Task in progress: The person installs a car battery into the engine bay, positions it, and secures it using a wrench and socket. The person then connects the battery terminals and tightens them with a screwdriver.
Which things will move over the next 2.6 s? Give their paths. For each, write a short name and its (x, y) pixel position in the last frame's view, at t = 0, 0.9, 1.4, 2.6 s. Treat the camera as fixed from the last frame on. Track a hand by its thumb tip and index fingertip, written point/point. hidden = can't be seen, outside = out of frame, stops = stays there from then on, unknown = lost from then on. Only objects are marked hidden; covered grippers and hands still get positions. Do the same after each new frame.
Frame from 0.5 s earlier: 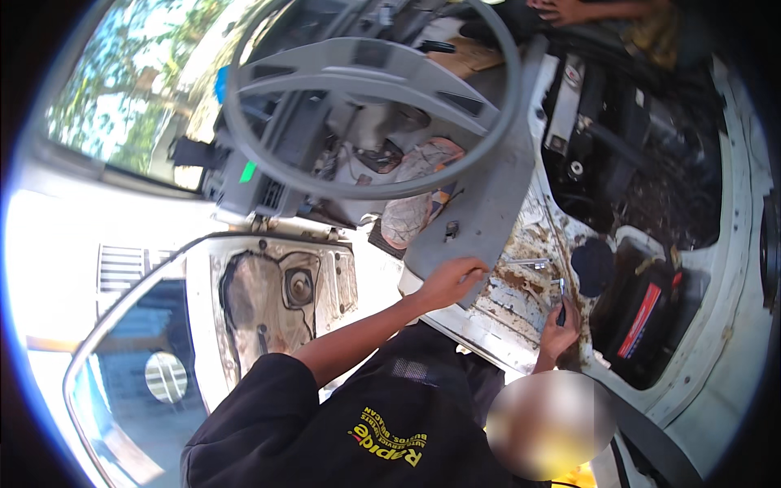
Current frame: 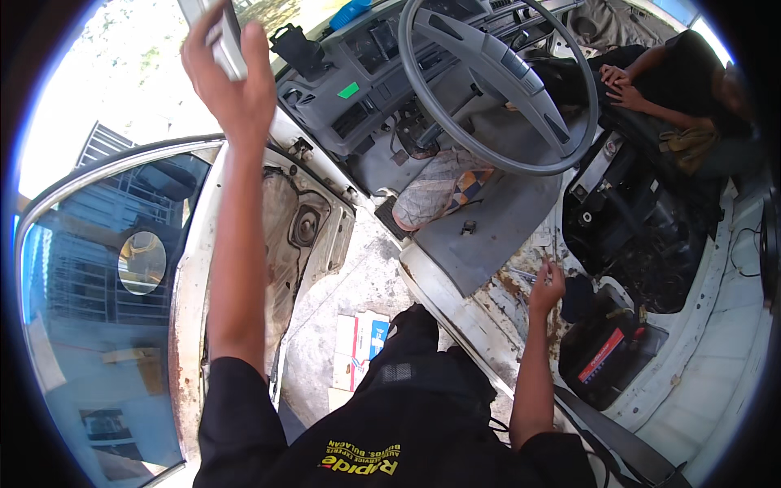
left hand: (257, 26)/(227, 8) outside outside outside
right hand: (545, 266)/(546, 260) (524, 93)/(518, 91) (516, 91)/(510, 90) (341, 57)/(354, 32)

